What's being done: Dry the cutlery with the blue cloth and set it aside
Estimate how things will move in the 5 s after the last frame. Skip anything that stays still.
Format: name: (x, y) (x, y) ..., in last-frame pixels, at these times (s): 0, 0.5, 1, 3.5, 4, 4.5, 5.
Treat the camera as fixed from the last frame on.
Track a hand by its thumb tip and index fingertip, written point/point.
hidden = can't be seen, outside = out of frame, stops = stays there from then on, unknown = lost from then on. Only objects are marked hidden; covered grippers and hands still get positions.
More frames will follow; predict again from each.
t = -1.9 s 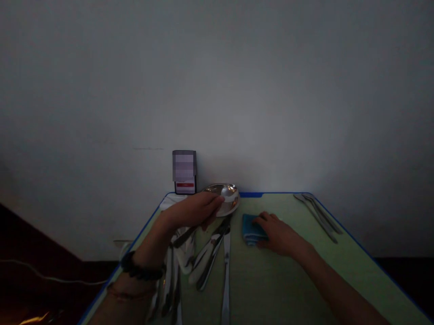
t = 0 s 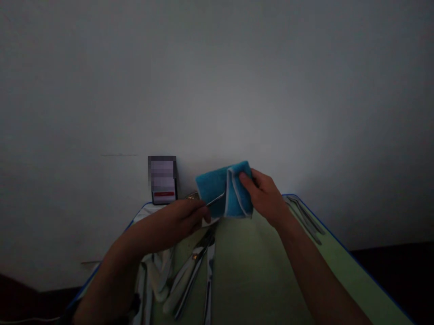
metal spoon: (214, 200) (209, 202) (208, 206) (213, 199) (214, 196) (215, 192) (203, 203)
blue cloth: (227, 190) (225, 201) (227, 198) (235, 209) (232, 185) (227, 194) (229, 216)
left hand: (208, 211)/(208, 224) (203, 209)/(200, 225) (208, 209)/(202, 228) (204, 204)/(201, 215) (217, 192)/(209, 214) (213, 197)/(205, 216) (200, 198)/(191, 217)
right hand: (241, 175)/(238, 183) (228, 196)/(218, 187) (232, 181)/(231, 190) (234, 200)/(231, 202) (248, 168)/(239, 173) (232, 179)/(232, 174) (226, 195)/(225, 201)

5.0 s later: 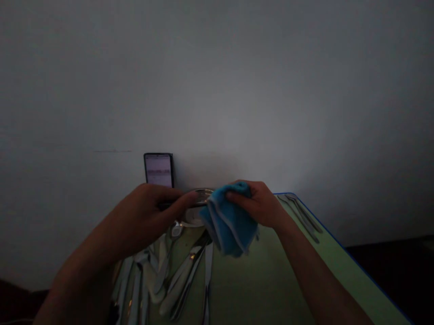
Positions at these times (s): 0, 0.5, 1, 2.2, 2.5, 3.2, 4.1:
metal spoon: (202, 203) (219, 207) (234, 210) (224, 206) (220, 213) (230, 192) hidden
blue cloth: (230, 218) (231, 180) (233, 193) (251, 226) (241, 234) (228, 189) (238, 229)
left hand: (200, 198)/(190, 218) (239, 199)/(222, 221) (199, 183)/(195, 217) (192, 198)/(186, 206) (209, 218)/(202, 227) (222, 226)/(213, 246) unknown
right hand: (227, 195)/(226, 201) (249, 175)/(238, 175) (237, 174)/(230, 180) (239, 213)/(237, 215) (228, 223)/(227, 228) (243, 177)/(238, 175) (228, 211)/(225, 210)

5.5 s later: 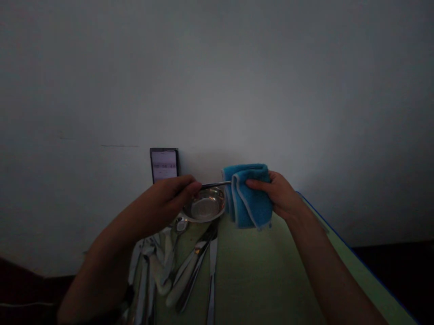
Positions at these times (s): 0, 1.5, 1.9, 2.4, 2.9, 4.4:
metal spoon: (225, 183) hidden (226, 214) (218, 200) hidden (220, 192)
blue cloth: (248, 195) (242, 240) (258, 233) (245, 207) (238, 182) (243, 184)
left hand: (202, 188)/(197, 201) (222, 220)/(217, 232) (193, 209)/(192, 220) (217, 201)/(204, 221) (222, 192)/(216, 209) (220, 196)/(216, 211)
right hand: (246, 184)/(245, 178) (228, 231)/(230, 233) (243, 223)/(246, 223) (238, 192)/(242, 197) (247, 172)/(241, 172) (245, 172)/(242, 179)

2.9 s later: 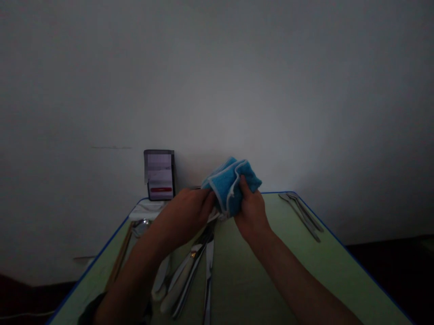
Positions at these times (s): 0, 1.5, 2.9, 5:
metal spoon: hidden (214, 196) (215, 217) (228, 212)
blue cloth: (232, 185) (238, 187) (246, 233) (232, 197)
left hand: (216, 196)/(210, 213) (213, 200)/(210, 215) (194, 215)/(193, 224) (200, 218)/(189, 232)
right hand: (241, 175)/(235, 174) (239, 175)/(237, 181) (236, 223)/(235, 224) (232, 179)/(223, 185)

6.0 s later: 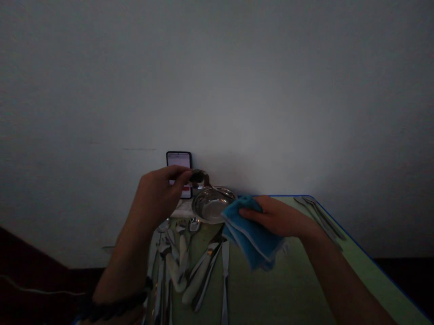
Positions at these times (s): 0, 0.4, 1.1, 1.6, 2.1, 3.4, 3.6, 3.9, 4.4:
metal spoon: (224, 194) (244, 216) (250, 177) (251, 174) (270, 160) (259, 176) (268, 176) stops
blue cloth: (252, 233) (275, 243) (260, 189) (260, 181) (263, 168) (267, 167) (266, 169) (263, 172) (262, 167)
left hand: (190, 175)/(189, 175) (218, 210)/(217, 215) (241, 176)/(248, 174) (244, 173)/(245, 173) (235, 158)/(235, 160) (254, 178)/(257, 180) (253, 189)/(259, 184) (259, 192)/(255, 205) (259, 185)/(256, 198)
right hand: (240, 211)/(246, 224) (256, 223)/(260, 233) (261, 187)/(251, 182) (260, 185)/(248, 174) (270, 155)/(265, 162) (286, 155)/(273, 159) (281, 156)/(269, 158) (277, 159)/(266, 162) (274, 159)/(263, 163)

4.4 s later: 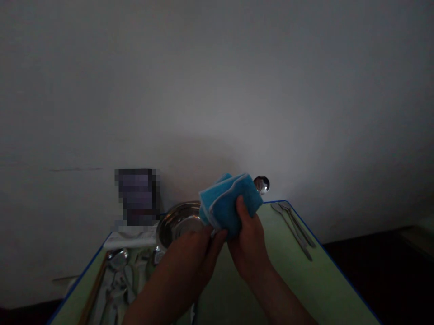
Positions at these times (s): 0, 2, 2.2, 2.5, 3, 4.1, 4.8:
metal spoon: (237, 211) (199, 231) (202, 229) (200, 224) hidden (209, 240) (217, 236)
blue cloth: (229, 204) (230, 241) (230, 232) (227, 209) (229, 250) (243, 260) (256, 253)
left hand: (224, 233)/(223, 244) (187, 224)/(185, 235) (192, 234)/(190, 249) (196, 227)/(194, 240) unknown
right hand: (242, 197)/(232, 195) (221, 228)/(222, 225) (225, 217)/(227, 220) (234, 199)/(228, 214) (228, 240)/(221, 236) (241, 246)/(230, 241) (251, 247)/(239, 235)

